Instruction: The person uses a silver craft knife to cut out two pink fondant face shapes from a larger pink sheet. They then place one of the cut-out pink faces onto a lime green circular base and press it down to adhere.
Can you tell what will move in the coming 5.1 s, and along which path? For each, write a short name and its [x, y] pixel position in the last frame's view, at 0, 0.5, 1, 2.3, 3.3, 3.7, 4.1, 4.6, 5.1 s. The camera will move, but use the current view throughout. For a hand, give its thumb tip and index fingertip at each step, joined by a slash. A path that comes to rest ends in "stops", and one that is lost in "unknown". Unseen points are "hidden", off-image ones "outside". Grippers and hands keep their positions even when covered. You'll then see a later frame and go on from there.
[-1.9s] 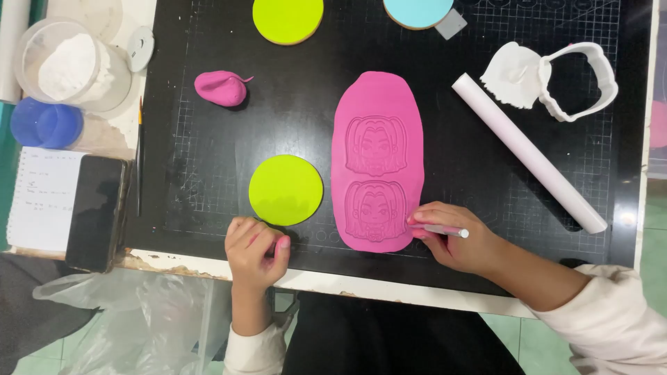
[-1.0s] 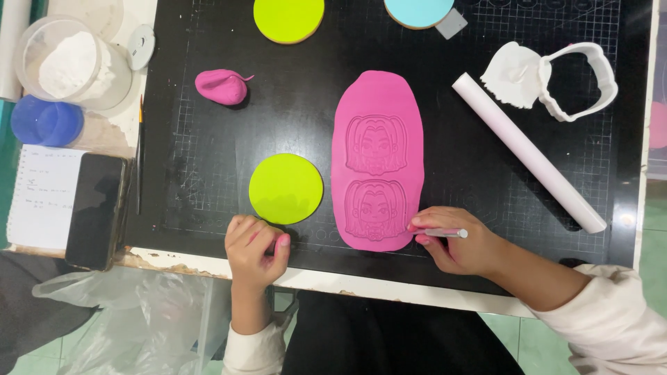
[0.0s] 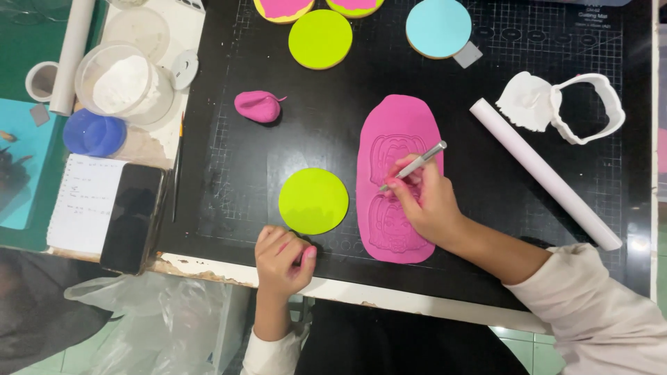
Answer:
silver craft knife: [413, 167] [413, 173] [409, 175] [395, 185] [387, 199] [385, 203] [383, 209] [381, 214] [380, 222]
right hand: [388, 183]/[396, 165] [388, 187]/[394, 168] [386, 187]/[391, 168] [376, 199]/[374, 175] [371, 210]/[366, 180] [368, 214]/[362, 184] [365, 220]/[359, 192] [368, 225]/[362, 199] [369, 232]/[359, 206]

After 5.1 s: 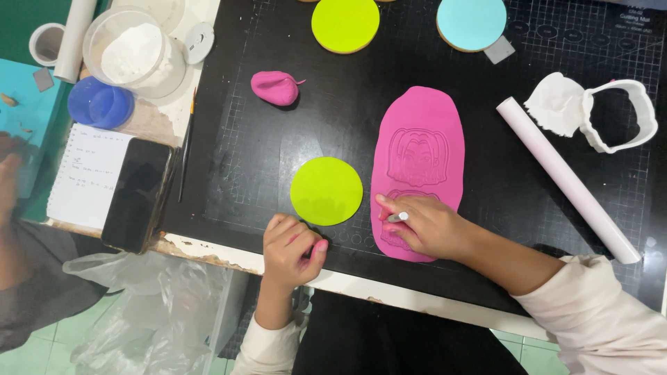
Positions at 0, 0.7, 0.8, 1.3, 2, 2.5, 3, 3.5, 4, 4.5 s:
silver craft knife: [396, 218] [395, 227] [396, 226] [396, 232] [396, 236] [396, 241] [405, 293] [421, 304] [441, 296] [431, 293]
left hand: [327, 240]/[319, 249] [327, 240]/[319, 249] [327, 241]/[319, 250] [326, 241]/[318, 250] [326, 241]/[318, 250] [327, 242]/[319, 251] [330, 242]/[320, 251] [329, 241]/[321, 244] [349, 247]/[342, 247] [357, 257]/[356, 253]
right hand: [383, 227]/[376, 200] [386, 237]/[375, 210] [386, 238]/[375, 210] [387, 241]/[375, 215] [387, 244]/[375, 219] [388, 248]/[374, 225] [400, 286]/[383, 268] [406, 296]/[400, 283] [416, 287]/[410, 280] [411, 287]/[401, 271]

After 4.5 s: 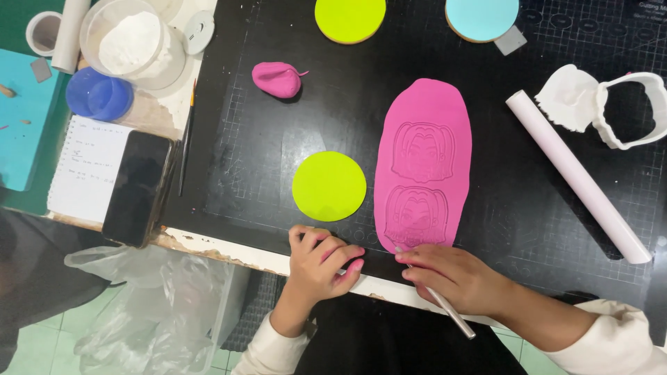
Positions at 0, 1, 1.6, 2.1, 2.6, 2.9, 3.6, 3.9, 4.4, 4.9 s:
left hand: [360, 255]/[358, 251] [379, 253]/[375, 253] [370, 255]/[354, 256] stops
right hand: [414, 286]/[404, 270] [411, 294]/[404, 286] [412, 278]/[406, 271] [424, 280]/[410, 274] [412, 276]/[408, 269] [411, 276]/[407, 270] [413, 277]/[409, 271] [415, 279]/[411, 275] stops

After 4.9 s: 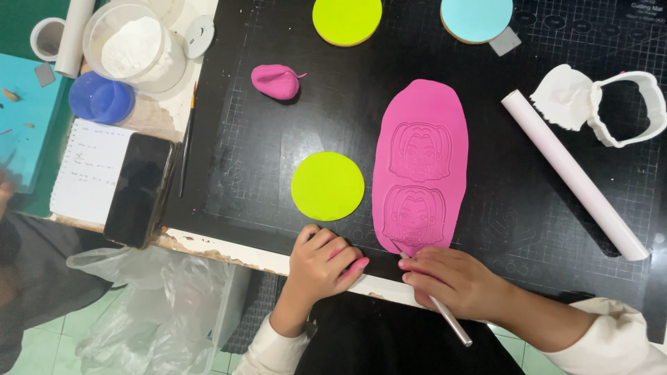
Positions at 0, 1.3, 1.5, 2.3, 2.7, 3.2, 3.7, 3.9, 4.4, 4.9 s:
silver craft knife: [435, 298] [446, 293] [447, 292] [451, 294] [447, 307] [454, 303] [462, 300] [466, 297] [470, 293] [473, 293]
right hand: [412, 284]/[407, 276] [419, 279]/[415, 273] [419, 278]/[416, 273] [425, 277]/[422, 273] [423, 294]/[421, 281] [430, 293]/[427, 283] [436, 285]/[433, 281] [438, 283]/[437, 277] [441, 279]/[439, 275] [445, 278]/[443, 273]

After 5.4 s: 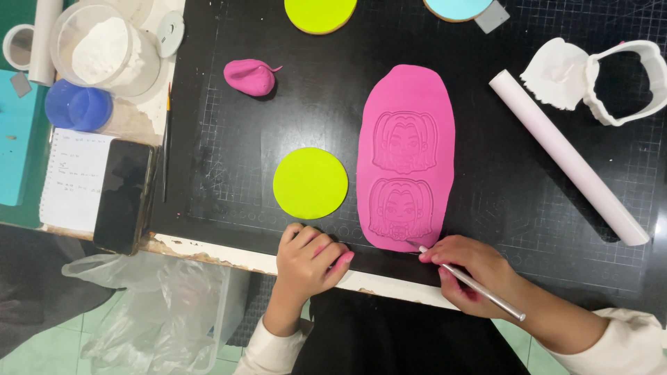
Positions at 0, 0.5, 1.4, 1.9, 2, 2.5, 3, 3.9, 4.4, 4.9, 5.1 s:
silver craft knife: [468, 280] [473, 276] [477, 281] [481, 281] [483, 281] [486, 279] [489, 275] [495, 270] [512, 275] [498, 247] [517, 236]
left hand: [351, 249]/[341, 250] [351, 247]/[340, 253] [350, 248]/[339, 253] [350, 249]/[339, 252] [350, 249]/[339, 251] [349, 247]/[340, 252] [350, 248]/[340, 251] [350, 249]/[340, 251] [351, 250]/[341, 252] [420, 271]/[416, 246] [409, 261]/[406, 257]
right hand: [441, 268]/[434, 259] [444, 265]/[436, 254] [447, 268]/[441, 257] [451, 264]/[442, 257] [451, 265]/[443, 257] [456, 263]/[447, 253] [459, 258]/[450, 248] [465, 254]/[456, 244] [476, 257]/[467, 249] [469, 257]/[468, 254] [484, 245]/[485, 243]

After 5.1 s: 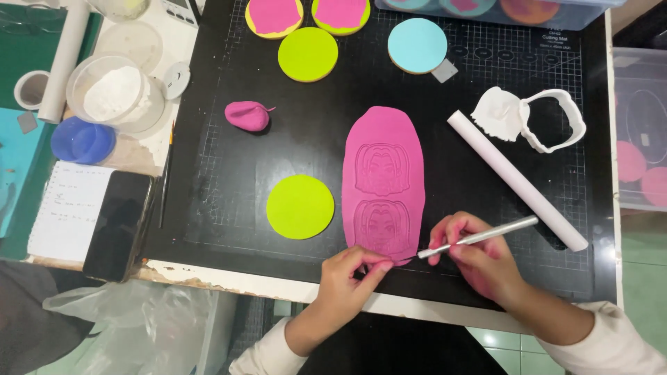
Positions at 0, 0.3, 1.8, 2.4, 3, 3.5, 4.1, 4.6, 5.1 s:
silver craft knife: [476, 237] [445, 128] [414, 132] [419, 126] [422, 122] [428, 122] [430, 126] stops
left hand: [389, 267]/[387, 264] [358, 288]/[347, 289] [352, 281]/[343, 284] [350, 280]/[345, 285] [349, 281]/[343, 285] [347, 280]/[342, 286] [344, 281]/[341, 286] stops
right hand: [451, 246]/[453, 246] [419, 133]/[427, 128] [391, 139]/[394, 130] [395, 134]/[396, 125] [398, 130]/[399, 122] [403, 129]/[407, 122] [405, 133]/[410, 124] [409, 134]/[413, 125] [412, 134]/[416, 125]

